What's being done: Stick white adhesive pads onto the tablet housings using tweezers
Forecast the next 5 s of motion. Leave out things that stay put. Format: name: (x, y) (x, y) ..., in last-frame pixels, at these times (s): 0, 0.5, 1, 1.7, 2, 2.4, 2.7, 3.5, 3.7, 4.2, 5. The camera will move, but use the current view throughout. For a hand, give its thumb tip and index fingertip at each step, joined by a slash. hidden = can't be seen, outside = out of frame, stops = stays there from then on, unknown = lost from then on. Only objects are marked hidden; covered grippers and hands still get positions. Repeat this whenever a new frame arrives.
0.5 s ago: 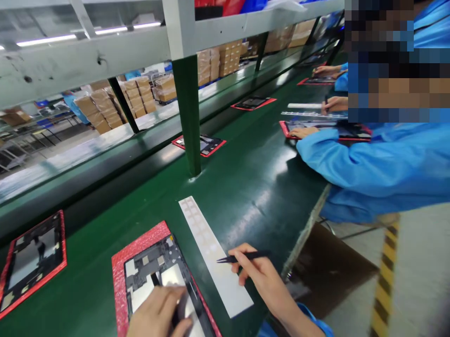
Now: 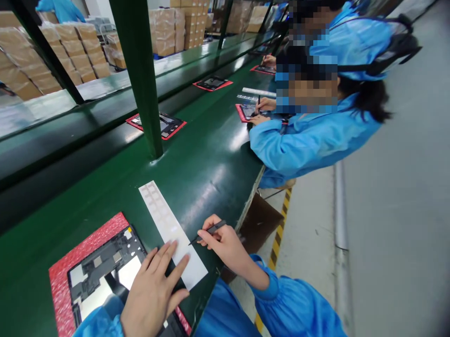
black tweezers: (209, 232) (209, 224) (205, 226) (206, 224) (206, 225) (205, 226) (210, 227) (189, 279) stops
small white adhesive pad: hidden hidden hidden hidden hidden (188, 243) (191, 246) (166, 303) stops
left hand: (182, 284)/(191, 257) (196, 280)/(197, 246) (195, 276)/(195, 242) (195, 275)/(195, 242) (194, 275)/(195, 242) (186, 271)/(195, 245) (186, 270)/(196, 248) (146, 316)/(152, 298) (146, 317)/(152, 299) (146, 318)/(153, 298) (147, 320)/(156, 299)
right hand: (198, 229)/(203, 232) (194, 223)/(201, 231) (192, 224)/(200, 231) (194, 223)/(200, 231) (193, 224)/(200, 230) (194, 225)/(200, 231) (200, 221)/(207, 226) (176, 278)/(182, 285) stops

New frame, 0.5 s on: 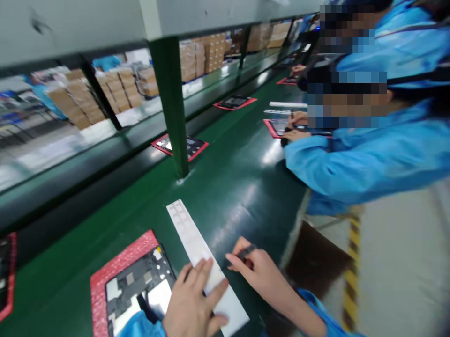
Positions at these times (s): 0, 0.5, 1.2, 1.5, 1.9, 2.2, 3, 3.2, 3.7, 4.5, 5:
black tweezers: (242, 255) (236, 256) (237, 254) (238, 254) (237, 256) (243, 258) (221, 320) stops
small white adhesive pad: hidden hidden hidden hidden (217, 273) (221, 278) outside stops
left hand: (229, 323)/(228, 279) (227, 317)/(226, 273) (227, 315)/(225, 273) (227, 316)/(225, 274) (216, 308)/(226, 278) (216, 308)/(226, 281) outside/(179, 334) outside/(179, 335) outside/(180, 335) outside outside
right hand: (224, 250)/(232, 261) (221, 251)/(230, 260) (223, 250)/(231, 260) (223, 251)/(230, 260) (224, 253)/(231, 260) (231, 249)/(239, 256) (205, 314)/(213, 326) (204, 315)/(213, 327) (202, 312)/(212, 325) stops

